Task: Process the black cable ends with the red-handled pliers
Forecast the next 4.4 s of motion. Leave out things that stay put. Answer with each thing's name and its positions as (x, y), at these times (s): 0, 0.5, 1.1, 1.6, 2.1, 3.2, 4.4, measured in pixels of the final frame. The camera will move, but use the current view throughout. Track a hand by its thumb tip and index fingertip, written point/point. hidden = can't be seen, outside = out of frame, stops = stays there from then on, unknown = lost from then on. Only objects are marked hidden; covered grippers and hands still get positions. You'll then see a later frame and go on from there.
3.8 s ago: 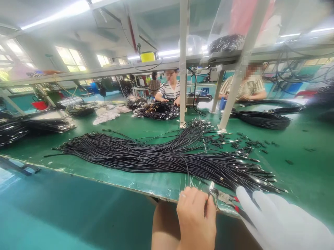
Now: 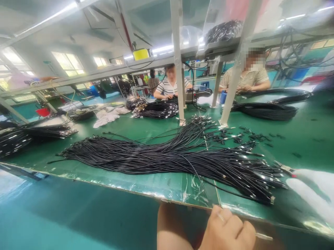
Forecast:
black cable with metal connector: (224, 208) (256, 222) (256, 227) (259, 230) (259, 232) (258, 231) (238, 203)
left hand: (245, 224)/(249, 229) (255, 225)/(259, 230) (249, 223)/(256, 242) (254, 225)/(265, 236) (253, 226)/(263, 239) (250, 225)/(260, 239) (236, 204)/(237, 210)

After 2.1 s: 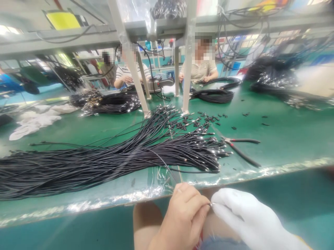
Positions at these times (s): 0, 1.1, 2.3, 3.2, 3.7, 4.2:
red-handled pliers: (238, 146) (238, 146) (238, 146) (241, 139) (242, 135) (235, 141)
black cable with metal connector: (210, 204) (209, 203) (194, 186) (189, 176) stops
left hand: (204, 202)/(212, 210) (203, 202)/(210, 211) (191, 189)/(193, 193) (190, 181)/(191, 181) stops
right hand: (215, 202)/(223, 217) (216, 204)/(225, 220) (194, 176)/(192, 196) unknown

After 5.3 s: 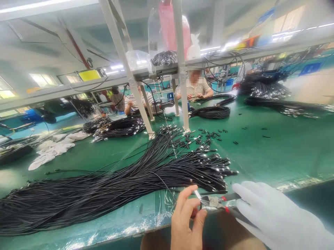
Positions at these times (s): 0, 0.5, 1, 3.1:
red-handled pliers: (227, 204) (226, 207) (224, 206) (252, 160)
black cable with metal connector: (200, 203) (200, 205) (198, 205) (218, 219)
left hand: (201, 208)/(204, 211) (200, 209)/(201, 213) (200, 209)/(200, 212) (213, 221)/(215, 225)
right hand: (242, 205)/(245, 213) (242, 206)/(241, 211) (237, 206)/(238, 210) (233, 221)/(233, 231)

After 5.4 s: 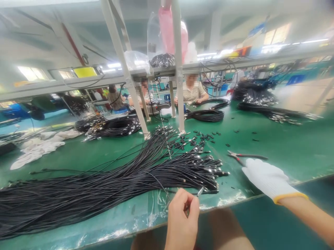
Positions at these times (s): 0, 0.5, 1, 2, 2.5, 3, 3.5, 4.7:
red-handled pliers: (242, 158) (244, 148) (230, 146) (210, 197) (211, 198) (217, 193) (214, 202) (248, 161)
black cable with metal connector: (196, 197) (190, 196) (189, 193) (190, 196) (190, 198) (192, 198) (192, 200) (181, 205)
left hand: (195, 197)/(195, 212) (189, 196)/(191, 207) (190, 192)/(192, 203) (192, 197)/(191, 210) (192, 201)/(192, 214) (193, 200)/(193, 214) (194, 204)/(195, 216) (167, 197)/(171, 186)
right hand: (243, 169)/(250, 170) (259, 151)/(254, 158) (227, 154)/(224, 155) (223, 203)/(221, 202) (222, 200)/(222, 202) (229, 197)/(226, 198) (230, 202)/(226, 204) (158, 189)/(162, 203)

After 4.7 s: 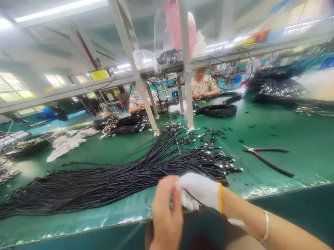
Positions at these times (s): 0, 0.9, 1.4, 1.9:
black cable with metal connector: (190, 195) (196, 208) (203, 213) (219, 212)
left hand: (177, 187)/(180, 178) (172, 162)/(167, 178) (172, 162)/(168, 177) (204, 194)/(210, 198)
right hand: (169, 181)/(173, 194) (198, 209)/(212, 245) (217, 227)/outside (231, 230)/outside

